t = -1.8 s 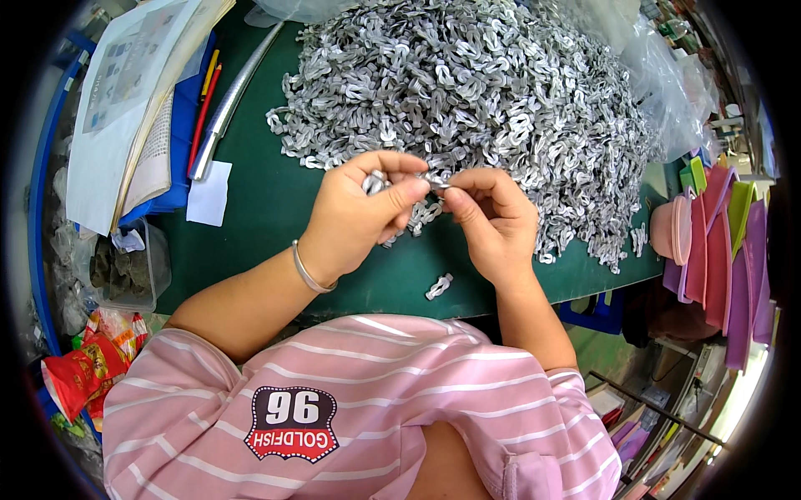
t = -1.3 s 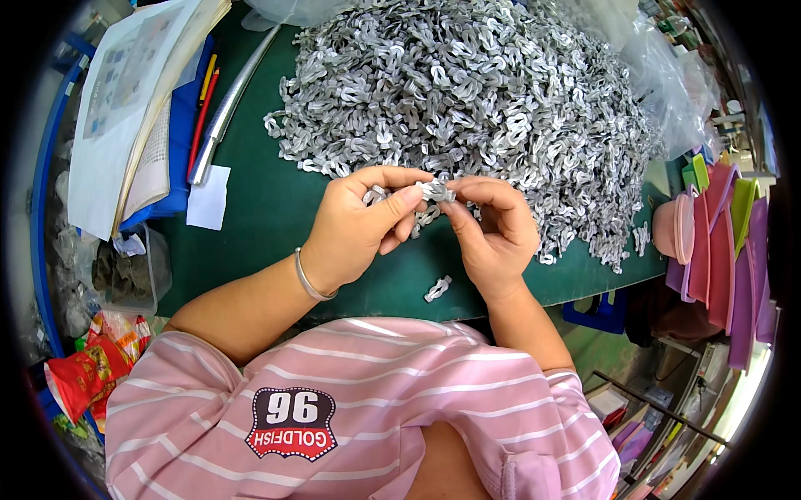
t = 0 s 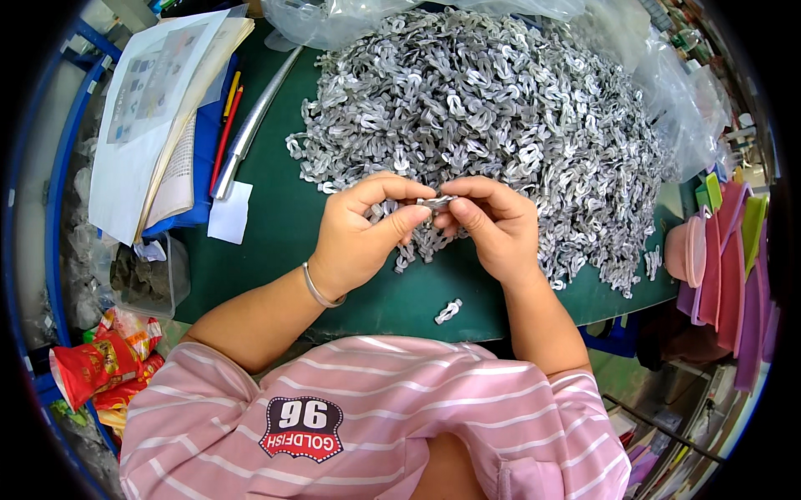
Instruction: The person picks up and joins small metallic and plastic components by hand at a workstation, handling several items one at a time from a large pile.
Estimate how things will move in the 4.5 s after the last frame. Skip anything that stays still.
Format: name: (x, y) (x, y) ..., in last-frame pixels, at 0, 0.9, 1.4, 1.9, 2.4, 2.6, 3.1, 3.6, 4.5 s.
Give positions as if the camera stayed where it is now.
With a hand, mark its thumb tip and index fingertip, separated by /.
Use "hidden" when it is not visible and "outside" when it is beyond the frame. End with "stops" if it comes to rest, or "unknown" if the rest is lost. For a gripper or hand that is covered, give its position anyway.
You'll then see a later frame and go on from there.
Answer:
handful of small metal clips: (383, 210) (403, 232) (330, 117) hidden hidden hidden hidden hidden hidden
left hand: (426, 210)/(428, 198) (412, 195)/(431, 197) (330, 79)/(343, 74) outside (377, 192)/(376, 172) (376, 202)/(382, 172) (405, 219)/(408, 200) (407, 232)/(412, 209) (365, 175)/(371, 198)
right hand: (457, 204)/(447, 194) (441, 229)/(483, 192) (467, 215)/(473, 202) (471, 196)/(473, 189) (423, 200)/(430, 191) (428, 201)/(432, 194) (443, 210)/(438, 205) (435, 220)/(427, 211) (474, 190)/(473, 182)

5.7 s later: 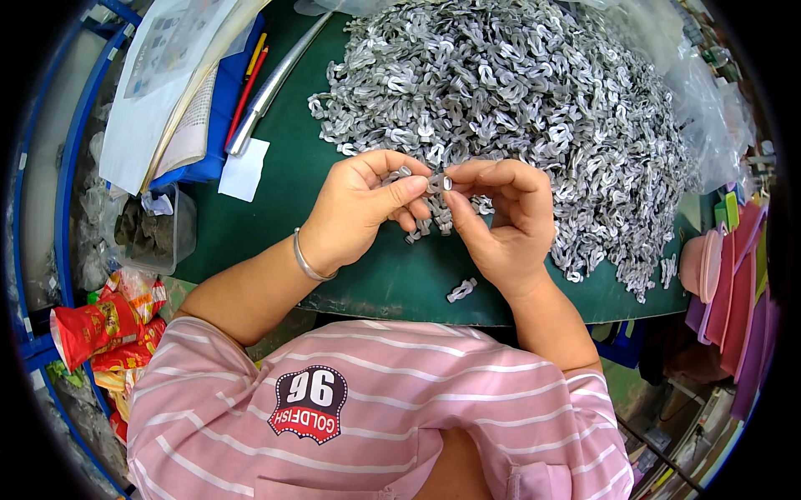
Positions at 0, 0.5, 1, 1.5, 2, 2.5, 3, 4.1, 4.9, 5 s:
handful of small metal clips: (396, 177) (369, 188) (383, 163) (391, 199) (400, 183) (369, 153) (392, 186) (363, 181) (383, 197) (382, 195)
small silver metal clip: hidden hidden (428, 189) (437, 203) (443, 186) hidden hidden hidden hidden hidden
left hand: (421, 180)/(428, 171) (386, 143)/(395, 151) (416, 174)/(413, 160) (429, 210)/(431, 195) (421, 181)/(435, 180) (394, 147)/(394, 159) (429, 204)/(427, 186) (369, 139)/(379, 153) (430, 214)/(435, 192) (430, 213)/(433, 191)
right hand: (452, 195)/(482, 166) (446, 213)/(457, 199) (443, 201)/(446, 192) (446, 205)/(445, 188) (453, 200)/(481, 170) (444, 201)/(459, 188) (460, 188)/(456, 176) (461, 200)/(473, 193) (456, 203)/(453, 193) (458, 201)/(458, 195)

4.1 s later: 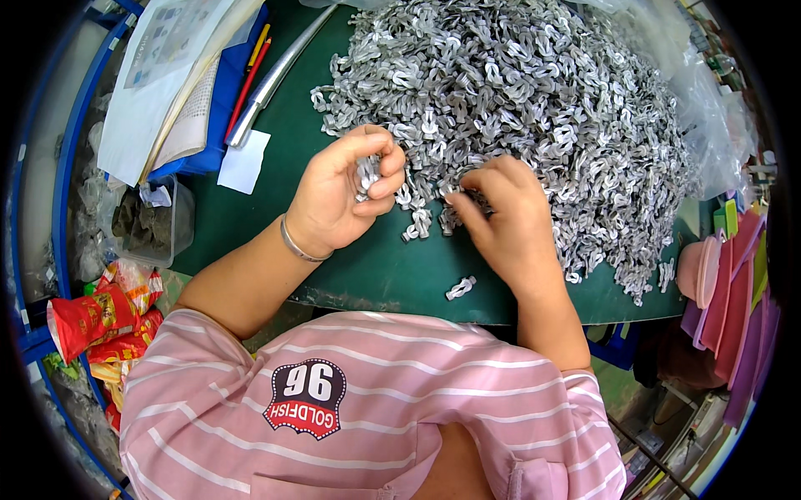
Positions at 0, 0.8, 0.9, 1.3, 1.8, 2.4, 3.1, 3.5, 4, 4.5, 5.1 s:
handful of small metal clips: (365, 175) (385, 192) (384, 190) (391, 179) (380, 162) (387, 188) (396, 182) (372, 191) (395, 172) (412, 207) (402, 213)
left hand: (373, 133)/(383, 148) (433, 211)/(438, 188) (432, 210)/(436, 188) (425, 178)/(440, 172) (418, 171)/(413, 174) (433, 204)/(434, 187) (420, 183)/(439, 183) (392, 139)/(396, 162) (432, 186)/(426, 179) (445, 228)/(449, 213) (428, 173)/(449, 183)
right hand: (463, 197)/(475, 190) (458, 201)/(456, 190) (461, 198)/(461, 193) (458, 206)/(485, 167) (473, 214)/(469, 214) (463, 203)/(454, 192) (460, 205)/(483, 175) (449, 238)/(456, 225) (475, 219)/(473, 210) (466, 231)/(466, 217) (483, 216)/(485, 200)

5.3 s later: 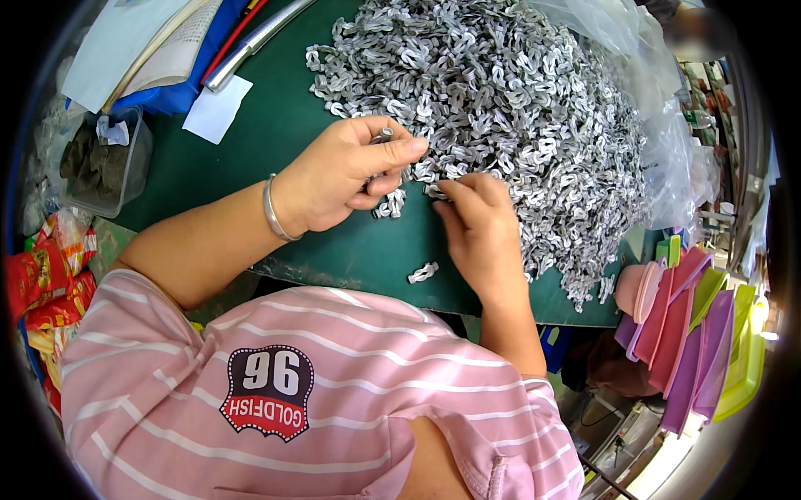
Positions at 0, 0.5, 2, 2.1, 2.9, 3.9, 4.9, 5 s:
handful of small metal clips: (380, 144) (389, 167) (367, 172) (363, 166) (381, 177) (363, 161) (381, 178) (381, 178)
left hand: (416, 143)/(410, 153) (425, 195)/(430, 174) (405, 139)/(419, 145) (401, 134)/(415, 139) (419, 206)/(425, 182) (386, 117)/(398, 125) (421, 195)/(426, 180) (422, 193)/(428, 177)
right hand: (448, 206)/(448, 186) (446, 188)/(435, 185) (471, 174)/(477, 167) (465, 176)/(471, 169) (434, 196)/(438, 185) (425, 200)/(424, 190) (435, 195)/(426, 180) (438, 195)/(433, 177)

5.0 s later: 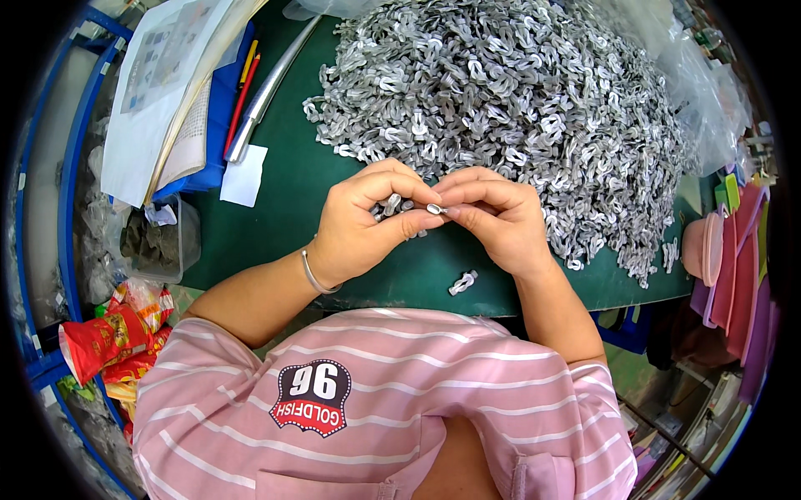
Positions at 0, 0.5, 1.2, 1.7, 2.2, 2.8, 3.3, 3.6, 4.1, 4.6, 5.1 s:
handful of small metal clips: (390, 206) (393, 193) (361, 188) (383, 191) (384, 183) (357, 184) (383, 184) (381, 196) (388, 217) (317, 141) hidden
left hand: (433, 211)/(435, 194) (426, 193)/(438, 184) (382, 149)/(391, 147) (430, 211)/(424, 183) (419, 185)/(428, 181) (369, 135)/(381, 139) (422, 199)/(421, 181) (427, 208)/(426, 191) (411, 177)/(432, 176) (306, 101)/(327, 95) outside
right hand: (454, 207)/(443, 191) (452, 212)/(488, 169) (443, 196)/(440, 180) (453, 202)/(451, 192) (447, 208)/(471, 175) (427, 213)/(426, 199) (461, 186)/(452, 172) (449, 202)/(447, 181) (450, 202)/(462, 175) (435, 226)/(433, 209) (458, 186)/(450, 175)

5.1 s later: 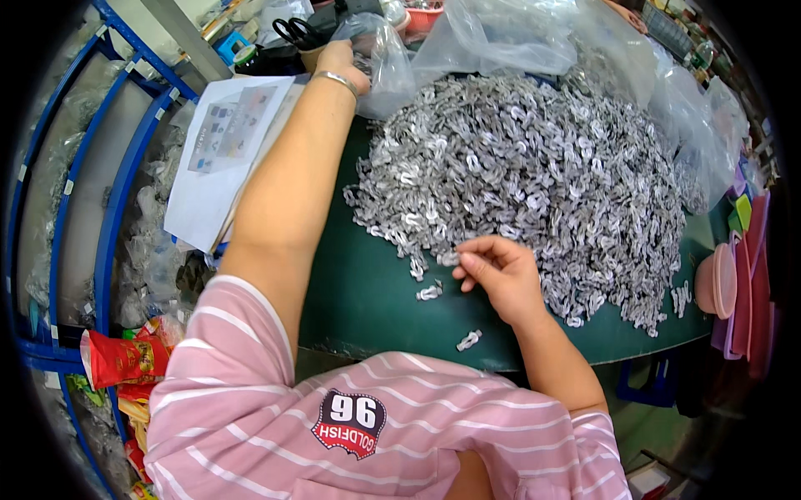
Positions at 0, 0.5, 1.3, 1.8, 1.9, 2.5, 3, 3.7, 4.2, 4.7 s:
small silver metal clip: (449, 257) (454, 254) (405, 252) hidden hidden hidden hidden hidden hidden hidden
small silver metal clip: hidden hidden hidden (440, 289) (440, 288) (446, 304) (443, 268) (437, 255) hidden hidden
small silver metal clip: hidden hidden hidden hidden hidden hidden hidden hidden (417, 264) (434, 251)
left hand: (347, 39)/(358, 37) (438, 260)/(437, 240) (399, 234)/(414, 239) (438, 260)/(435, 251) (430, 251)/(430, 245) (431, 257)/(433, 248) (438, 271)/(437, 261) (421, 246)/(434, 242) (390, 216)/(395, 214) (425, 254)/(424, 244)
right hand: (466, 258)/(460, 250) (472, 257)/(467, 244) (459, 274)/(458, 264) (458, 277)/(454, 269) (455, 291)/(450, 279) (457, 305)/(457, 291) (458, 275)/(455, 261) (459, 268)/(473, 257) (434, 274)/(443, 276) (449, 257)/(447, 245)

